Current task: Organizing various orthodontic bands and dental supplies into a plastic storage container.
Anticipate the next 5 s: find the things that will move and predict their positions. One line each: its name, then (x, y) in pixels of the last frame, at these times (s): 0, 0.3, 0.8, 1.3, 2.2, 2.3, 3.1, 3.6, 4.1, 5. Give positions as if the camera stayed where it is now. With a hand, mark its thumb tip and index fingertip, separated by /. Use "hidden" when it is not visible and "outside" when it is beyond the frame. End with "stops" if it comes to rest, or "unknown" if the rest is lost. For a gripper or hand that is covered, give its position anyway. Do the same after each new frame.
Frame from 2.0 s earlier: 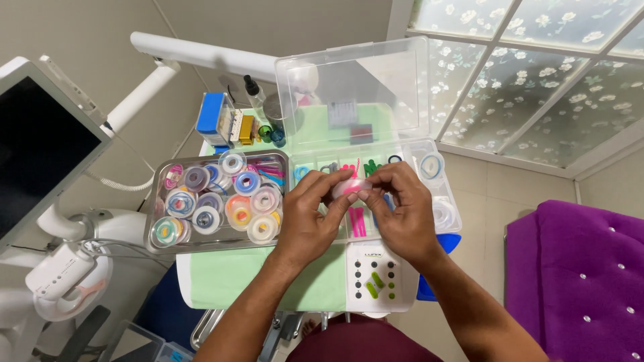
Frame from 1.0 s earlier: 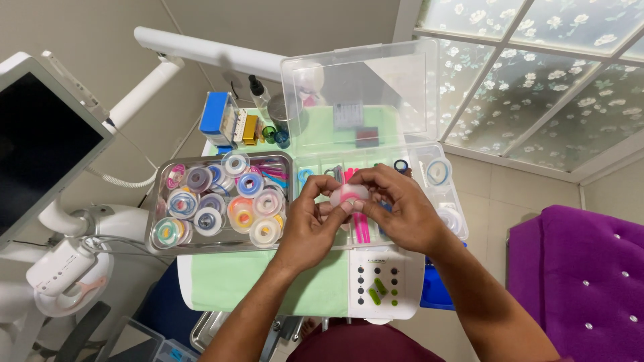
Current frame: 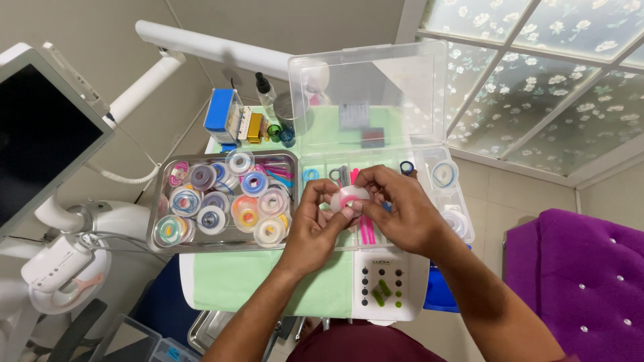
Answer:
clear spool of pink elastic chain: (349, 199) (351, 202) (349, 204) (352, 203) (352, 197) (352, 197) (349, 193) (370, 201) (458, 202) (445, 204)
left hand: (347, 208)/(338, 188) (351, 211)/(344, 192) (346, 211)/(340, 190) (350, 216)/(347, 190) (347, 212)/(346, 187) (348, 212)/(349, 186) (339, 205)/(329, 172) (359, 213)/(360, 193) (337, 201)/(332, 183) (346, 204)/(342, 190)
right hand: (358, 206)/(363, 184) (360, 209)/(355, 185) (358, 210)/(367, 199) (363, 204)/(356, 186) (359, 203)/(363, 184) (358, 201)/(361, 183) (361, 201)/(358, 174) (386, 212)/(379, 196) (459, 205)/(466, 187) (456, 232)/(453, 190)

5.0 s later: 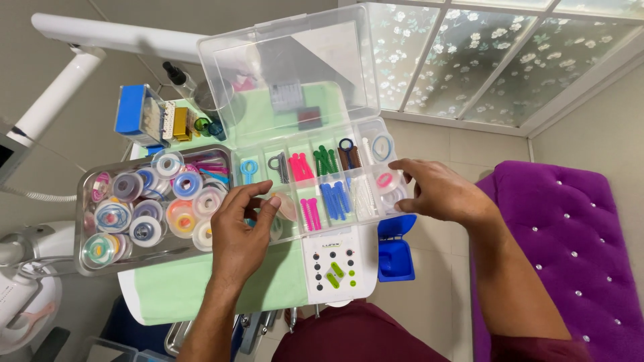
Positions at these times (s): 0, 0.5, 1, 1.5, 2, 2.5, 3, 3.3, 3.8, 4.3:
clear spool of pink elastic chain: (385, 181) (387, 180) (386, 180) (396, 185) (398, 189) (383, 197) stops
clear spool with pale blue ring: (382, 147) (382, 147) (382, 147) (382, 147) (382, 147) (382, 147) (388, 145) (396, 193) hidden hidden
left hand: (276, 199)/(271, 184) (284, 201)/(278, 185) (295, 212)/(289, 191) (308, 243)/(298, 213) (281, 246)/(281, 238) (280, 249)/(270, 232) (267, 236)/(260, 226) (273, 226)/(267, 218) (274, 221)/(268, 210) (278, 237)/(265, 217)
right hand: (399, 208)/(393, 165) (388, 200)/(384, 170) (400, 191)/(393, 170) (390, 186)/(394, 176) (395, 190)/(403, 180) (406, 152)/(411, 149) (389, 150)/(404, 153) (403, 193)/(419, 200) (384, 201)/(396, 178) (400, 184)/(398, 179)

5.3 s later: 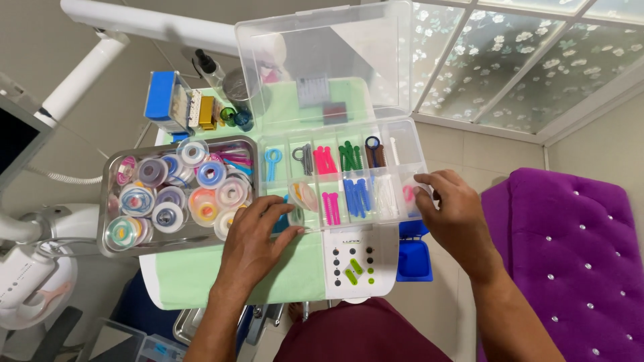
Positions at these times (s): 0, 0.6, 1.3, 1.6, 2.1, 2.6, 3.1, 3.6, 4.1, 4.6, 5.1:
clear spool of yellow elastic chain: (301, 196) (301, 196) (294, 192) (290, 190) (285, 187) (287, 189) (349, 159) (406, 140) (401, 148) (398, 142) (398, 140)
clear spool of orange elastic chain: (309, 195) (309, 195) (300, 197) (296, 198) (294, 183) (300, 195) (377, 155) (419, 143) (411, 146) (408, 137) (408, 137)
left hand: (297, 232)/(289, 210) (296, 231)/(284, 208) (280, 202)/(277, 182) (282, 211)/(276, 181) (284, 203)/(262, 172) (290, 204)/(283, 175) (345, 158)/(337, 135) (412, 128)/(399, 121) (400, 146)/(394, 141) (393, 133)/(393, 126) (388, 138)/(400, 121)
right hand: (418, 189)/(420, 179) (422, 187)/(416, 179) (296, 214)/(288, 187) (296, 211)/(292, 188) (292, 208)/(297, 176) (305, 221)/(302, 205) (383, 169)/(386, 143) (419, 151)/(420, 131) (414, 144)/(418, 132) (419, 136)/(424, 133) (415, 149)/(423, 134)

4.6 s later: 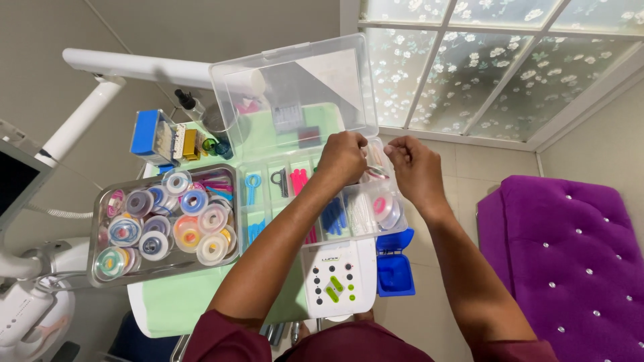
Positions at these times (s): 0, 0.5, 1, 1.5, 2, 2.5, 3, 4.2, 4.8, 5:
clear spool of blue elastic chain: (124, 231) (124, 231) (124, 231) (124, 231) (124, 231) (124, 231) (124, 231) (259, 205) (303, 207) (311, 210)
left hand: (364, 150)/(365, 143) (359, 155)/(369, 138) (352, 147)/(367, 139) (366, 158)/(366, 145) (365, 163)/(357, 145) (246, 216)/(243, 201) (118, 247)/(97, 233) (242, 224)/(236, 196) (299, 222)/(288, 193) (307, 225)/(298, 195)
right hand: (386, 151)/(392, 148) (383, 164)/(390, 150) (380, 166)/(376, 160) (372, 173)/(380, 153) (377, 167)/(374, 150) (326, 182)/(328, 167) (207, 242)/(207, 229) (255, 218)/(259, 194) (306, 217)/(314, 201) (314, 223)/(316, 203)

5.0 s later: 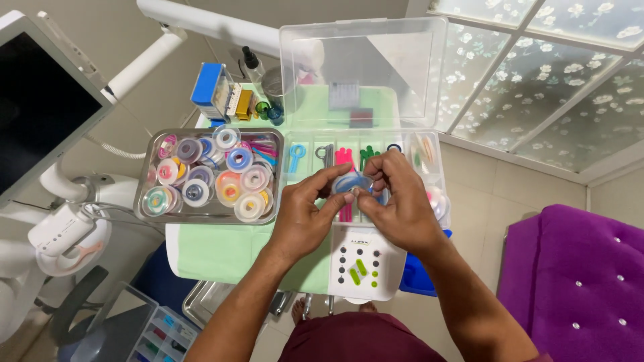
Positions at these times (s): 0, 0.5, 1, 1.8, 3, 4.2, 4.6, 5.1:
clear spool of blue elastic chain: (352, 186) (353, 183) (357, 178) (351, 171) (360, 177) (387, 187) (324, 208) (322, 204)
left hand: (351, 196)/(348, 166) (355, 196)/(350, 171) (353, 184)/(348, 172) (349, 180)/(352, 152) (359, 190)/(361, 159) (266, 169)/(267, 160) (203, 176)/(202, 166) (171, 199)/(169, 185)
right hand: (358, 196)/(365, 177) (363, 195)/(358, 173) (366, 190)/(366, 167) (358, 181)/(361, 150) (365, 199)/(367, 166) (400, 187)/(394, 183) (338, 211)/(328, 211) (328, 205)/(316, 201)

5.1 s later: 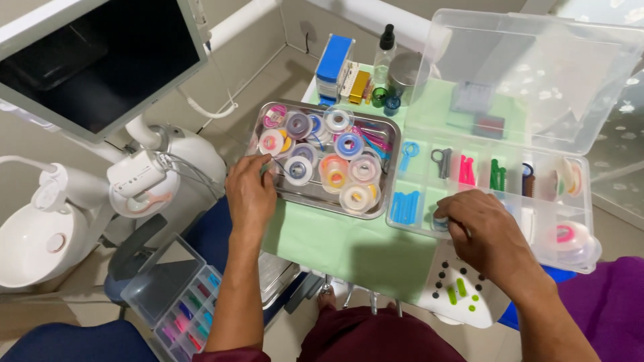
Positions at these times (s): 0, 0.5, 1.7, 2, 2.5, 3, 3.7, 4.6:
clear spool of dark navy elastic chain: (298, 170) (302, 171) (413, 185) (426, 190) (431, 194) stops
left hand: (268, 173)/(268, 158) (311, 187)/(298, 154) (402, 192)/(396, 166) (414, 200)/(410, 173) (420, 201)/(418, 179) (416, 197)/(413, 174) (411, 204)/(407, 183) (415, 206)/(410, 184)
right hand: (453, 220)/(442, 213) (444, 224)/(432, 216) (418, 200)/(435, 177) (433, 199)/(448, 176) (436, 200)/(452, 185) (430, 197)/(449, 181) (428, 207)/(436, 186) (433, 208)/(443, 186)

